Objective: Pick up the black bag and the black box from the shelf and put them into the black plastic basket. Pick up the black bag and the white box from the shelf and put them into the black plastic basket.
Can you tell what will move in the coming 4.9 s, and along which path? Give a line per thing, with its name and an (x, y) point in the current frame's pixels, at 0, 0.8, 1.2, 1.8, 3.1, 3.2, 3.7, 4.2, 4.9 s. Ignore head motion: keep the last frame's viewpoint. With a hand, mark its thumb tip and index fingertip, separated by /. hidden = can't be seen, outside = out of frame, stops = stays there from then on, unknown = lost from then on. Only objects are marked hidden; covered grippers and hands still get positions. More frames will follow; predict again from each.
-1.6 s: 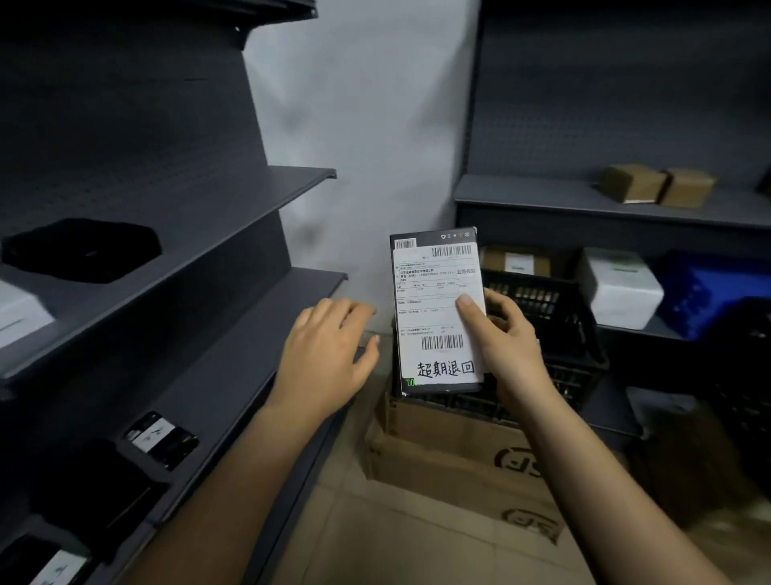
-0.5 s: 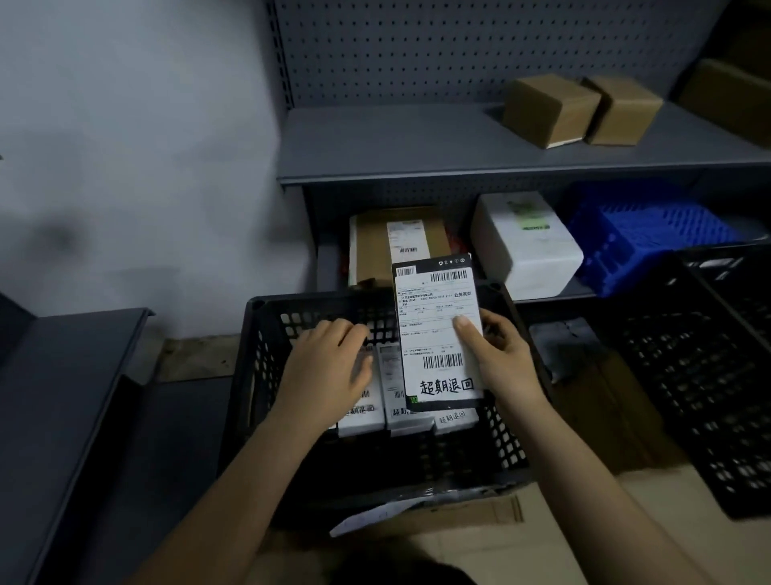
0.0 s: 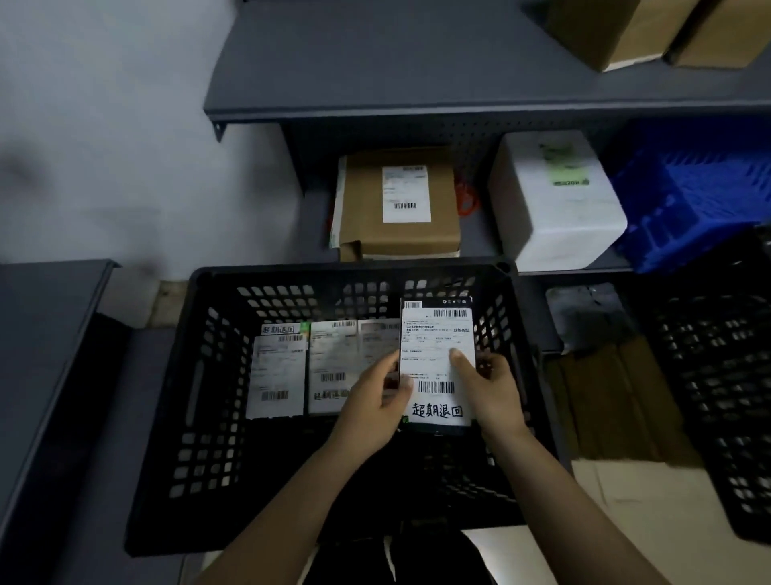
black box with white shipping label: (436, 362) (436, 357) (436, 360) (433, 423) hidden hidden hidden hidden hidden
left hand: (412, 378)/(409, 347) (423, 394)/(419, 365) (417, 384)/(417, 363) (328, 349)/(324, 335) unknown
right hand: (453, 351)/(467, 355) (445, 376)/(469, 348) (449, 377)/(454, 358) (365, 337)/(367, 321) unknown

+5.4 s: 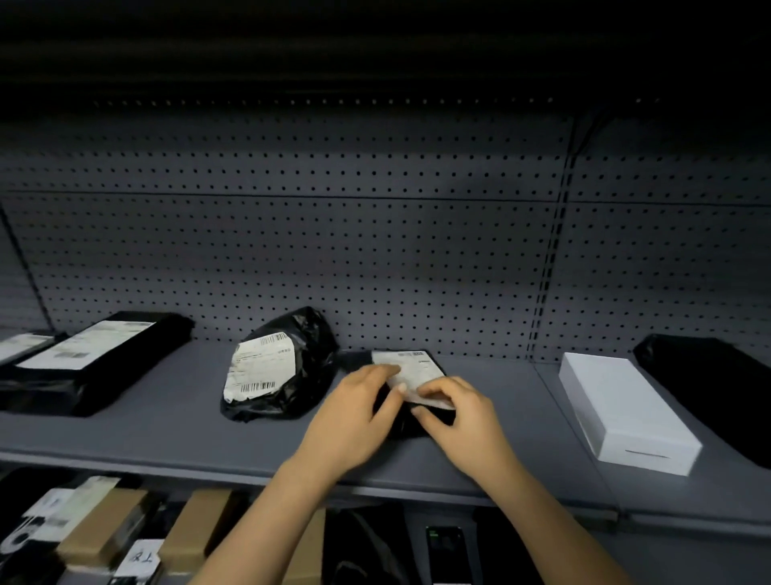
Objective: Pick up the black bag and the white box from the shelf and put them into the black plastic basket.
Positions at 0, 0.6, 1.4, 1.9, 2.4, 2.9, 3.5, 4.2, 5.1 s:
flat black bag with label: (401, 384) (408, 389) (409, 355) (402, 389) (394, 392) stops
white box with shipping label: (626, 410) (626, 410) (626, 410) (626, 410) (626, 410) (622, 409) (626, 396) (570, 395) (558, 373)
left hand: (402, 384)/(400, 365) (405, 424)/(391, 373) (393, 427)/(375, 366) (404, 426)/(386, 387) (515, 427)/(504, 410) (633, 441)/(613, 403) (648, 444)/(621, 425) (588, 403)/(561, 398) (534, 431)/(529, 401)
right hand: (414, 409)/(416, 396) (439, 408)/(450, 372) (437, 423)/(457, 360) (429, 415)/(434, 391) (583, 448)/(592, 431) (673, 462)/(689, 436) (697, 426)/(685, 397) (624, 419)/(613, 400) (590, 442)/(602, 411)

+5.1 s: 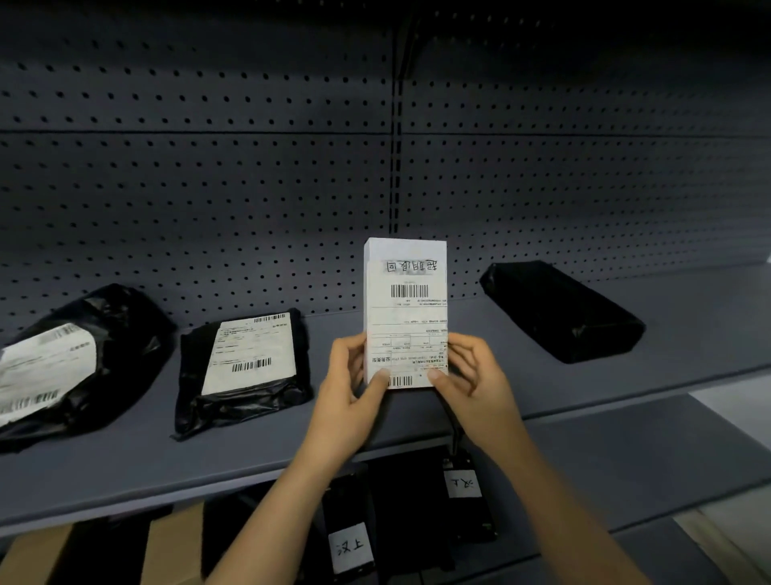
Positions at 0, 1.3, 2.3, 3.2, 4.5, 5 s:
white box with shipping label: (406, 314) (525, 298) (496, 283) (760, 362) hidden outside
left hand: (382, 376)/(375, 347) (462, 327)/(464, 293) (420, 343)/(417, 326) (627, 374)/(627, 356) outside outside
right hand: (432, 374)/(440, 343) (510, 318)/(511, 280) (500, 296)/(483, 293) outside unknown

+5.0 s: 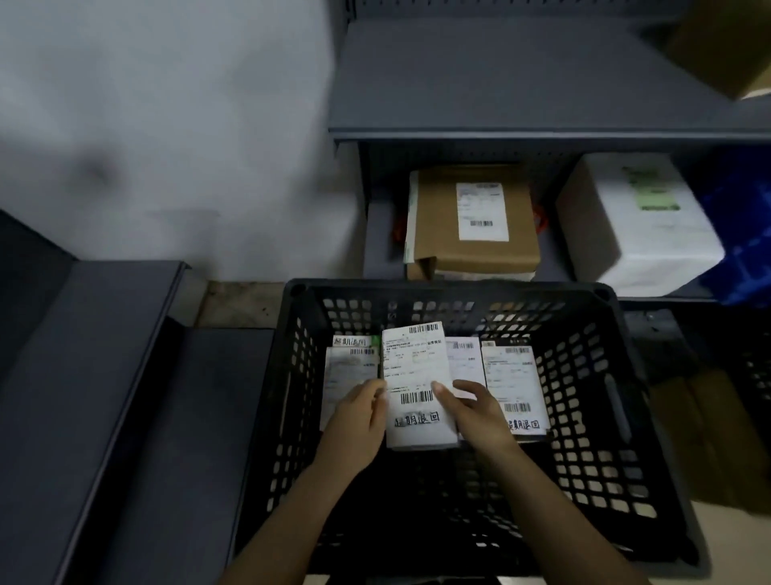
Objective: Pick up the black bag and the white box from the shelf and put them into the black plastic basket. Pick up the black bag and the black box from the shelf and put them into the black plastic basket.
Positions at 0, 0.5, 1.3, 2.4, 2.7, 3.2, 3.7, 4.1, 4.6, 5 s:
white box with shipping label: (418, 385) (404, 377) (439, 386) hidden hidden hidden hidden hidden hidden hidden
left hand: (384, 390)/(389, 382) (386, 411)/(384, 381) (356, 482)/(344, 472) unknown
right hand: (434, 382)/(448, 386) (422, 391)/(429, 391) (388, 452)/(380, 440) unknown

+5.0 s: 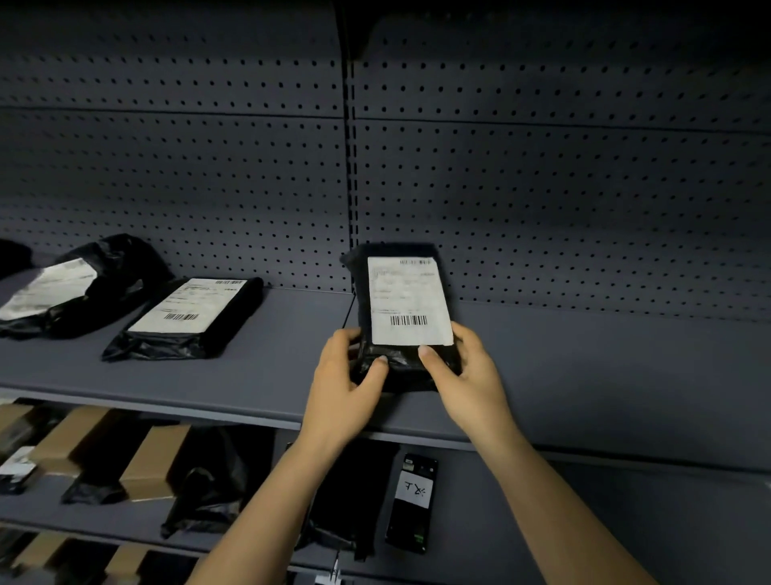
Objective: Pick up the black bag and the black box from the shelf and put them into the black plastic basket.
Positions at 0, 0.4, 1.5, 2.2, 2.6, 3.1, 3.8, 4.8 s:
thick black bag with label: (404, 314) (417, 267) (419, 315) stops
slim black box with green corner: (412, 502) (412, 502) (412, 502) (412, 502) (412, 502) (418, 504) (405, 527) outside
left hand: (382, 357)/(370, 331) (380, 354)/(368, 311) (381, 422)/(370, 414) outside outside/(375, 568) (404, 559)/(399, 519) (397, 562)/(402, 539) outside
right hand: (422, 348)/(434, 318) (427, 352)/(456, 311) (442, 431)/(438, 416) outside/(415, 583) outside/(425, 582) (421, 551)/(431, 523) (418, 567)/(419, 549) outside/(431, 567)

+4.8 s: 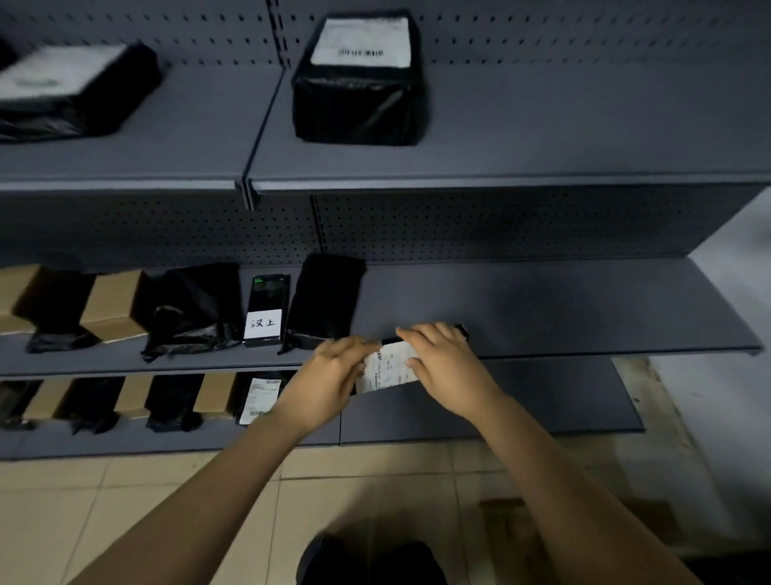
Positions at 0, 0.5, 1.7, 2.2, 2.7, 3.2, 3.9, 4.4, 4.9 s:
slim black box with green corner: (398, 362) (442, 353) outside outside outside outside outside hidden hidden
left hand: (358, 363)/(376, 343) (356, 383)/(360, 359) outside outside outside outside outside outside (226, 474)/(223, 456)
right hand: (411, 359)/(401, 327) (458, 358)/(459, 356) outside outside outside outside outside outside (323, 482)/(333, 457)

